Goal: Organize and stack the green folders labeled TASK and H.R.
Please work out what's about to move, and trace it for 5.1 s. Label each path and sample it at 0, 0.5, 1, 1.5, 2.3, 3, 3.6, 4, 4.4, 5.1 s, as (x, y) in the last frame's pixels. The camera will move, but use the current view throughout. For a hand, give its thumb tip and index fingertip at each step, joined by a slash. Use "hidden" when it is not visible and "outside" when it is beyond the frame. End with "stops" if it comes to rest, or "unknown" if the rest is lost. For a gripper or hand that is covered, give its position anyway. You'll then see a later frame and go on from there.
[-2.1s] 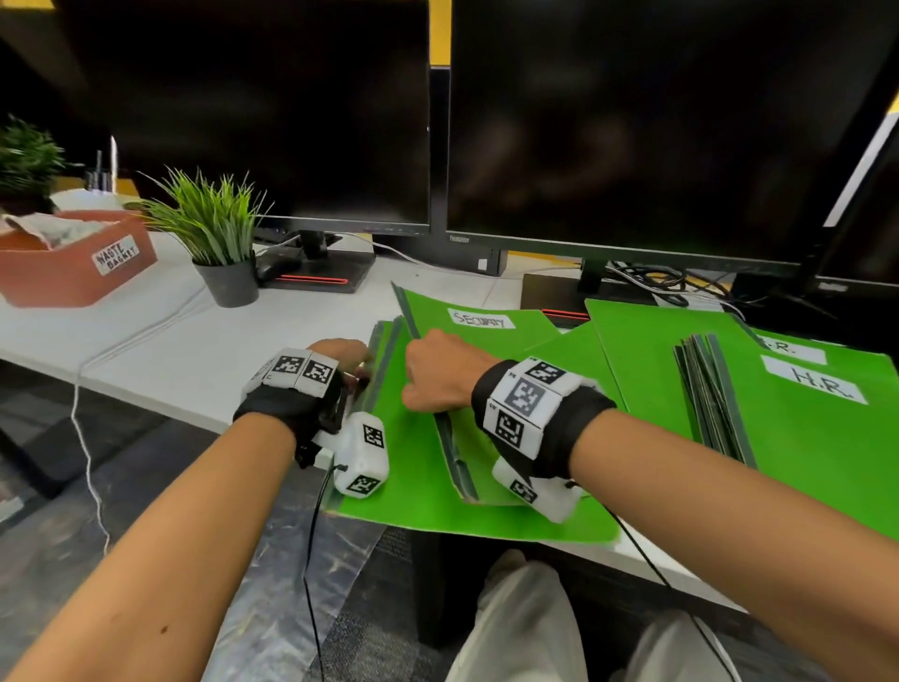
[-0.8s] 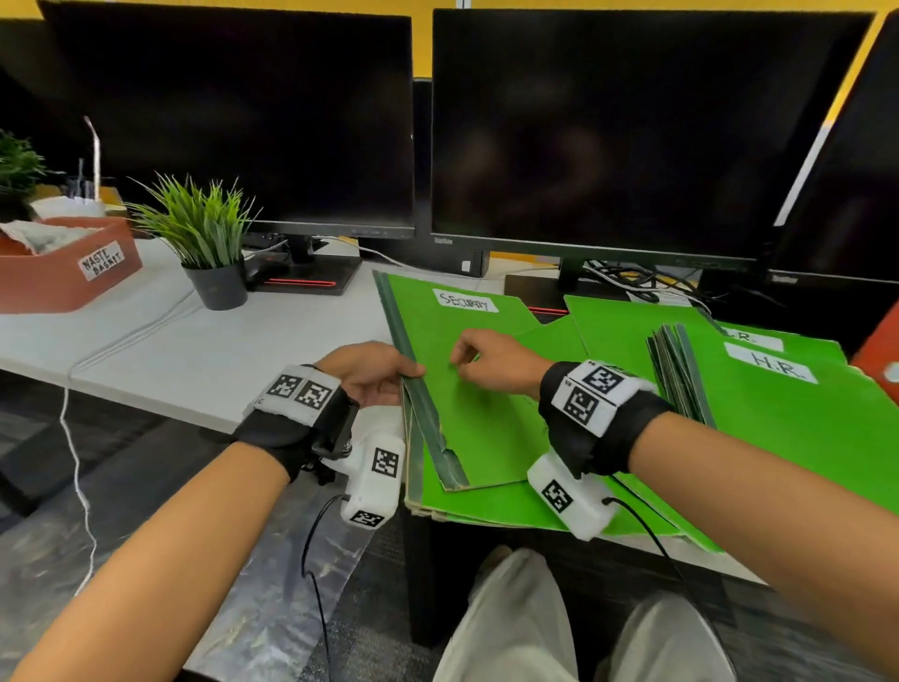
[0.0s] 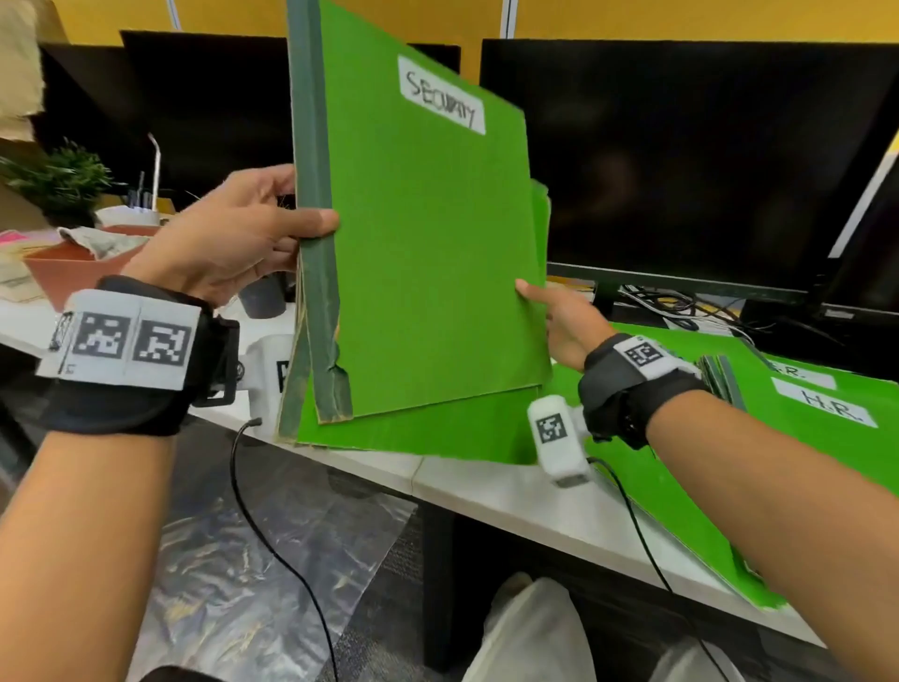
bunch of green SECURITY folders: (421, 246) (621, 172) (618, 281) (775, 221) (865, 497) (854, 513) (898, 538) stops
green SECURITY folder: (656, 375) (656, 375) (656, 375) (656, 375) (656, 375) (663, 380) (668, 358) (668, 248) outside (894, 213)
left hand: (337, 218)/(354, 195) (468, 219)/(469, 200) (511, 264)/(492, 249) (589, 219)/(581, 226) (730, 421)/(736, 431) (655, 364)/(635, 362) (628, 351)/(624, 342) (603, 200)/(607, 199) (771, 207)/(809, 210) (888, 220)/(855, 165)
right hand: (512, 284)/(505, 289) (688, 207)/(697, 207) (662, 292)/(670, 275) (864, 194)/(863, 185) outside (726, 386)/(727, 353) (716, 400)/(714, 358) (718, 359)/(735, 333) outside outside

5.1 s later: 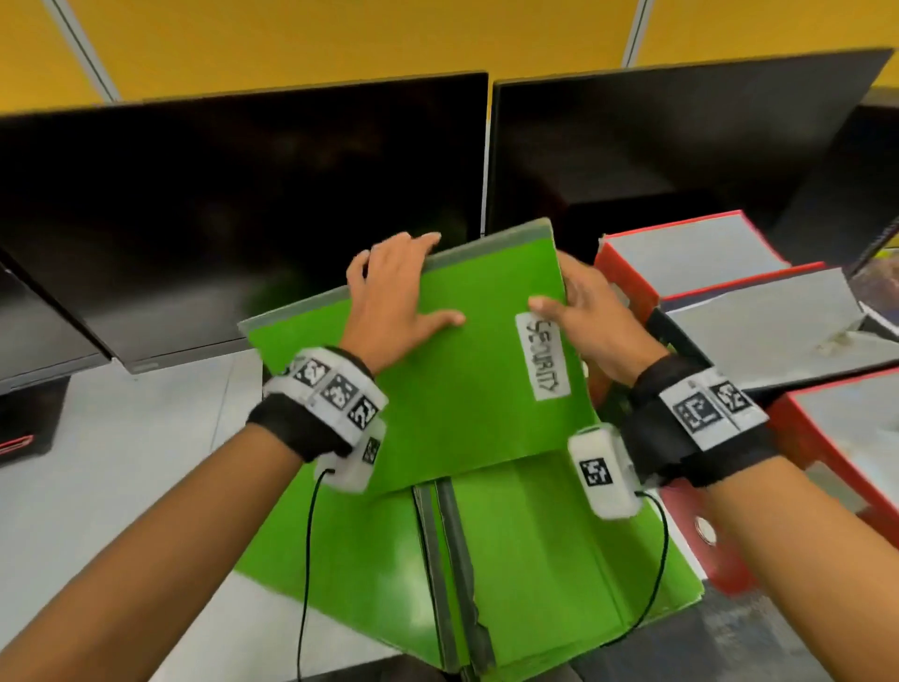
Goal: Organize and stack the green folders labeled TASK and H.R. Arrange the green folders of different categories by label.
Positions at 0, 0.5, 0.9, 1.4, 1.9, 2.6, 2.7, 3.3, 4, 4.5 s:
green SECURITY folder: (435, 366) (437, 289) (500, 432) (514, 505) hidden hidden hidden hidden hidden hidden
thick stack of green folders: hidden hidden hidden hidden (499, 437) (421, 345) (424, 346) (249, 387) (175, 529) (152, 532)
green SECURITY folder with scribbled back: (358, 555) (358, 555) (358, 555) (358, 555) (358, 555) (358, 555) (358, 555) (358, 555) (358, 555) (226, 507)
left hand: (464, 311)/(436, 242) (346, 227)/(326, 253) (424, 401)/(415, 389) (460, 454)/(420, 471) (439, 383)/(417, 366) (356, 337)/(310, 293) (368, 374)/(322, 330) (172, 385)/(172, 374) (113, 507)/(55, 514) (331, 464)/(324, 399)
right hand: (526, 297)/(508, 261) (540, 315)/(610, 270) (551, 371)/(591, 348) (516, 478)/(561, 431) (540, 365)/(586, 355) (470, 315)/(504, 275) (464, 348)/(513, 298) (317, 363)/(363, 330) (281, 455)/(295, 445) (366, 448)/(372, 440)

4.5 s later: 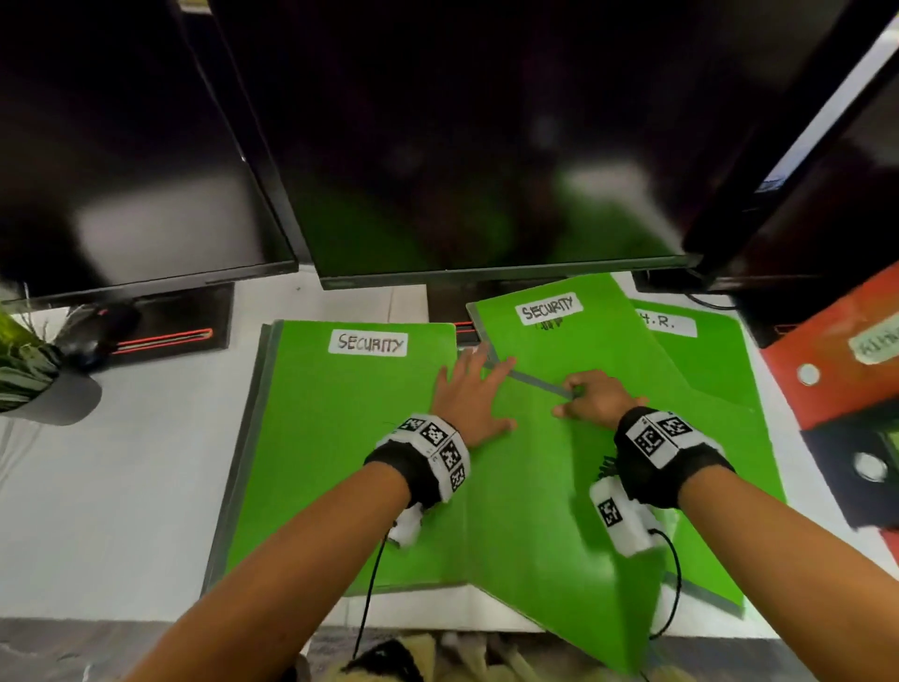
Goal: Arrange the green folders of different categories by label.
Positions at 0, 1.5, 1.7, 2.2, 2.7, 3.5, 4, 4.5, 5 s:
green SECURITY folder with scribbled back: (555, 499) (846, 400) (879, 447) outside outside outside outside outside (493, 572)
green SECURITY folder with scribble under label: (597, 359) (597, 359) (597, 359) (713, 616) hidden hidden hidden hidden hidden
green H.R. folder: (716, 394) (716, 394) (716, 394) (716, 394) (788, 358) (892, 330) hidden hidden hidden
left hand: (518, 425)/(512, 352) (553, 358)/(542, 361) (538, 379)/(524, 405) (533, 372)/(487, 391) (594, 373)/(535, 405) (625, 351)/(558, 352) (732, 263)/(640, 234) (541, 294)/(499, 270) (314, 373)/(275, 370)
right hand: (550, 413)/(560, 407) (663, 366)/(697, 357) (665, 363)/(671, 350) (672, 408)/(668, 390) (727, 399)/(751, 402) (755, 392)/(797, 380) (869, 307)/outside (729, 326)/(757, 305) (471, 405)/(480, 381)

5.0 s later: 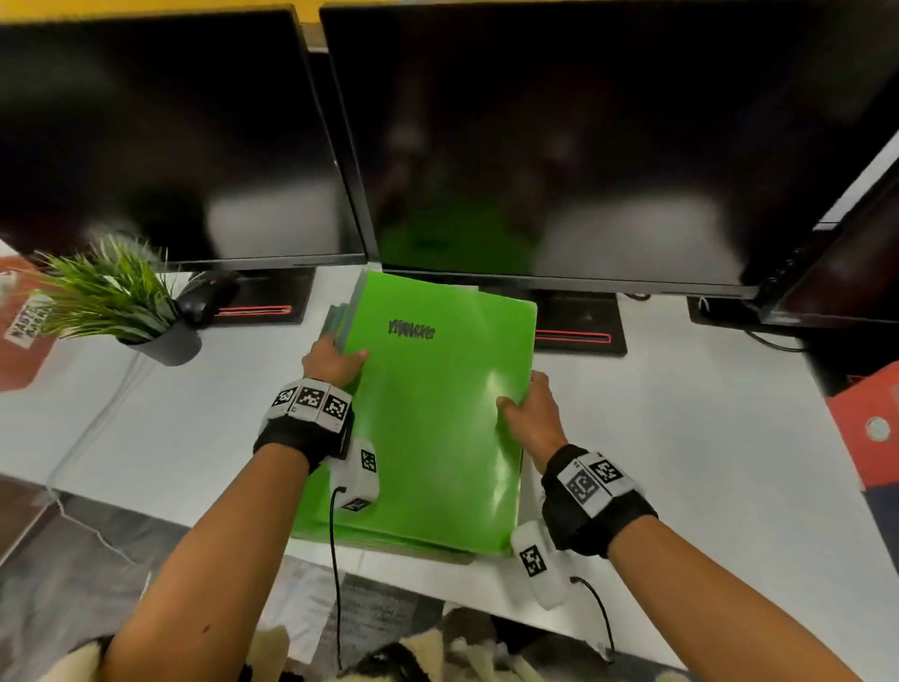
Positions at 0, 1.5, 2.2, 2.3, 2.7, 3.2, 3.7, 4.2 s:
thick stack of green folders: (320, 513) (708, 533) (742, 523) (744, 521) (749, 515) stops
green SECURITY folder with scribbled back: (435, 415) (689, 509) (707, 505) (709, 504) (759, 449) (864, 404) (712, 476) (541, 445)
left hand: (366, 349)/(335, 342) (632, 441)/(568, 410) (655, 445)/(610, 410) (659, 446)/(612, 408) (697, 358)/(712, 342) (686, 297)/(752, 345) (590, 490)/(588, 471) (482, 441)/(433, 414)
right hand: (499, 399)/(512, 379) (763, 513)/(817, 480) (755, 534)/(807, 467) (756, 539)/(805, 467) (774, 489)/(846, 432) outside (830, 509)/(840, 456) (633, 467)/(630, 416)

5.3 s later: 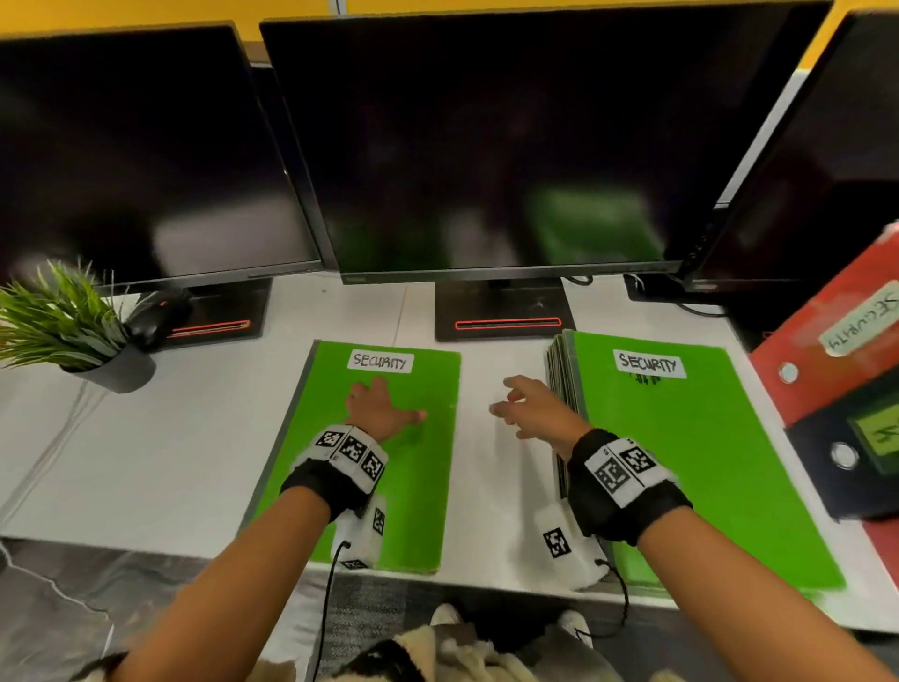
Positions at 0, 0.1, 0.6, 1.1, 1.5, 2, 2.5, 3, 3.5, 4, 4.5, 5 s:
green SECURITY folder with scribble under label: (685, 447) (685, 447) (654, 463) (660, 461) (609, 431) (433, 447) (378, 466) (351, 456) (330, 456) (282, 446) stops
green TASK folder: hidden hidden hidden hidden (669, 449) (669, 449) (669, 449) (669, 449) (669, 449) (669, 449) (648, 458) (599, 466)
left hand: (424, 411)/(377, 381) (483, 397)/(446, 370) (613, 410)/(571, 388) (605, 395)/(567, 379) (549, 328)/(523, 320) (388, 381)/(339, 373) (333, 406)/(294, 395) (312, 391)/(264, 381) (316, 384)/(261, 359) (544, 354)/(513, 338) (592, 366)/(552, 356) (533, 365)/(504, 376)
right hand: (490, 404)/(502, 381) (542, 381)/(549, 362) (702, 448)/(750, 431) (703, 440)/(782, 421) (671, 408)/(732, 403) (503, 415)/(522, 394) (420, 441)/(460, 420) (393, 423)/(408, 417) (384, 404)/(400, 384) (587, 361)/(593, 353) (723, 450)/(752, 443) (690, 440)/(705, 433)

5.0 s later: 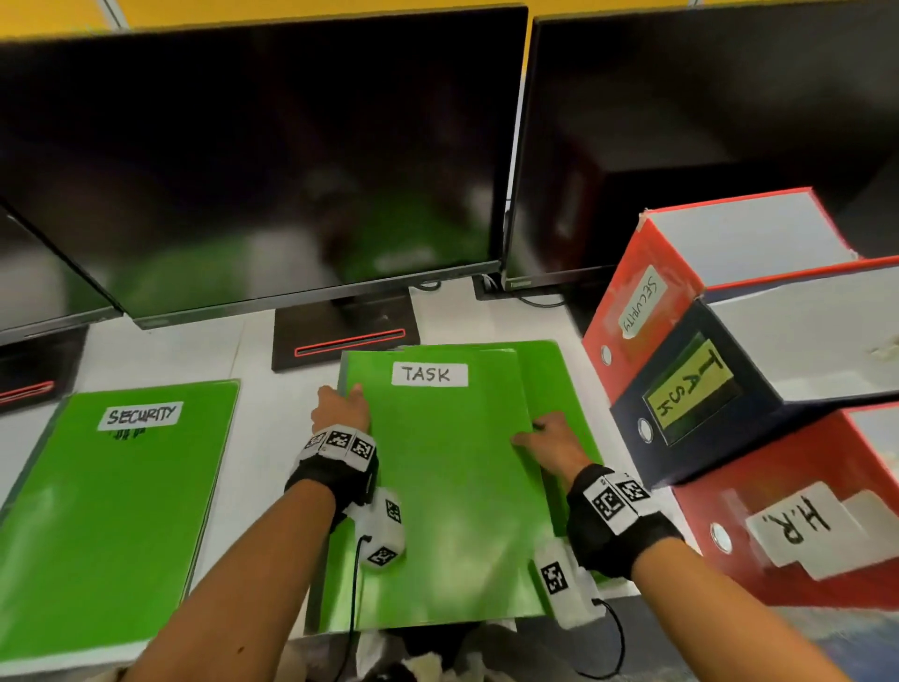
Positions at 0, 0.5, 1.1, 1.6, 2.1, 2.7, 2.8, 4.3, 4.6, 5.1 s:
thick stack of green folders: (555, 394) (555, 394) (524, 457) (549, 458) (546, 451) stops
green SECURITY folder with scribble under label: (119, 513) (119, 513) (119, 513) (119, 513) (119, 513) (161, 518) (160, 518) (53, 510) stops
green TASK folder: (435, 478) (346, 486) (314, 493) (319, 495) (319, 498) (304, 490) (304, 490) (304, 491) (268, 469) (276, 471)
left hand: (358, 387)/(336, 401) (294, 436)/(252, 433) (284, 455)/(235, 433) (284, 457)/(241, 436) (271, 439)/(240, 419) (97, 478)/(8, 489) (81, 475)/outside (239, 414)/(219, 427) (196, 405)/(186, 399) (336, 372)/(331, 363)
right hand: (512, 438)/(533, 426) (410, 444)/(424, 411) (350, 465)/(390, 404) (367, 466)/(394, 415) (334, 448)/(347, 443) (195, 524)/(196, 490) (197, 524)/(198, 489) (352, 418)/(385, 395) (320, 447)/(344, 414) (424, 388)/(438, 373)

